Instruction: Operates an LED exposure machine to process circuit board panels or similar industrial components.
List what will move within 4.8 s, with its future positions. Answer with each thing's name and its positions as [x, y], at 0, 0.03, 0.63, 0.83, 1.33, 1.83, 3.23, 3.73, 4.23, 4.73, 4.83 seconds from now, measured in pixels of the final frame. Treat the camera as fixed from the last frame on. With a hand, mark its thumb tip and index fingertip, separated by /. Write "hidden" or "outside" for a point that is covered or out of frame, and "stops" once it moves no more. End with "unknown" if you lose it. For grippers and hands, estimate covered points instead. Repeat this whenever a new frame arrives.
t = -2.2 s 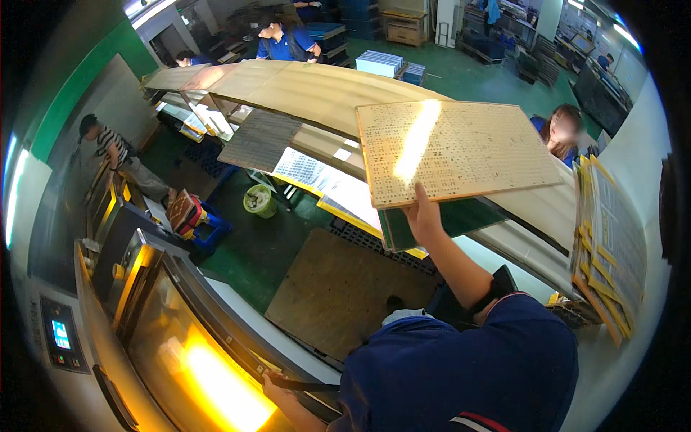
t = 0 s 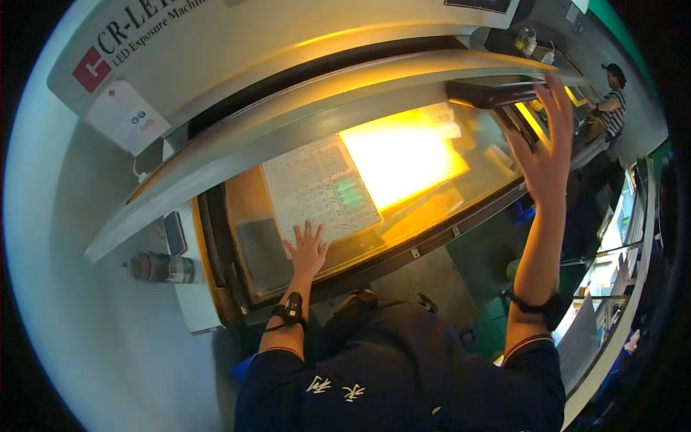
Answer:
transparent framed lid with black handle: [324, 108] [327, 106] [369, 161] [367, 160] [370, 165] stops
long yellow squeegee: [421, 217] [421, 217] [421, 217] [421, 217] [421, 217] [421, 217] [420, 218] [526, 280] [459, 229] [324, 193] [302, 163]
right hand: [508, 134]/[523, 98] [511, 112]/[521, 74] [448, 261]/[455, 251] [438, 269]/[442, 260] [436, 269]/[439, 258] [450, 286]/[451, 279] [452, 243]/[448, 237] [514, 318]/[512, 316] [492, 228]/[482, 217] [366, 193]/[348, 178] [346, 161]/[327, 150]

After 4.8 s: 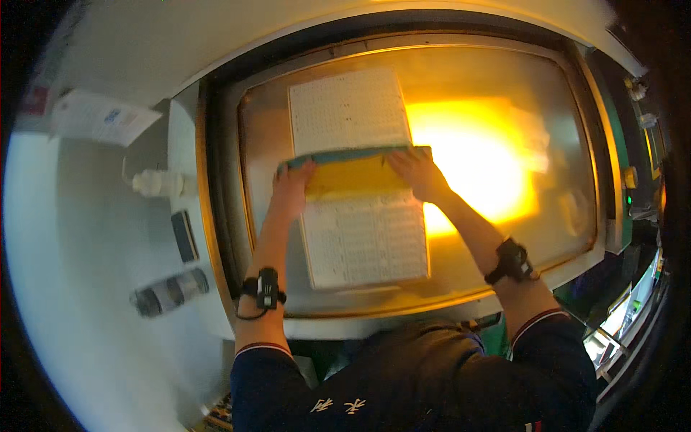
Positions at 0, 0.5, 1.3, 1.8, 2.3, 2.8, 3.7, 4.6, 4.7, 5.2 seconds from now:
long yellow squeegee: [354, 173] [333, 114] [387, 141] [381, 103] [414, 310] [473, 259] [393, 279] [456, 254] [460, 263] [449, 263]
left hand: [300, 188]/[311, 162] [281, 134]/[290, 108] [338, 165]/[347, 137] [338, 122]/[343, 99] [356, 325]/[369, 298] [432, 301]/[438, 278] [335, 291]/[350, 267] [395, 274]/[412, 246] [400, 288]/[413, 262] [405, 307]/[415, 280]
right hand: [413, 178]/[391, 156] [386, 116]/[364, 94] [446, 146]/[425, 128] [437, 107]/[416, 90] [449, 309]/[440, 291] [616, 210]/[627, 202] [505, 317]/[517, 299] [460, 365]/[478, 355] [464, 360]/[480, 349] [464, 360]/[469, 353]

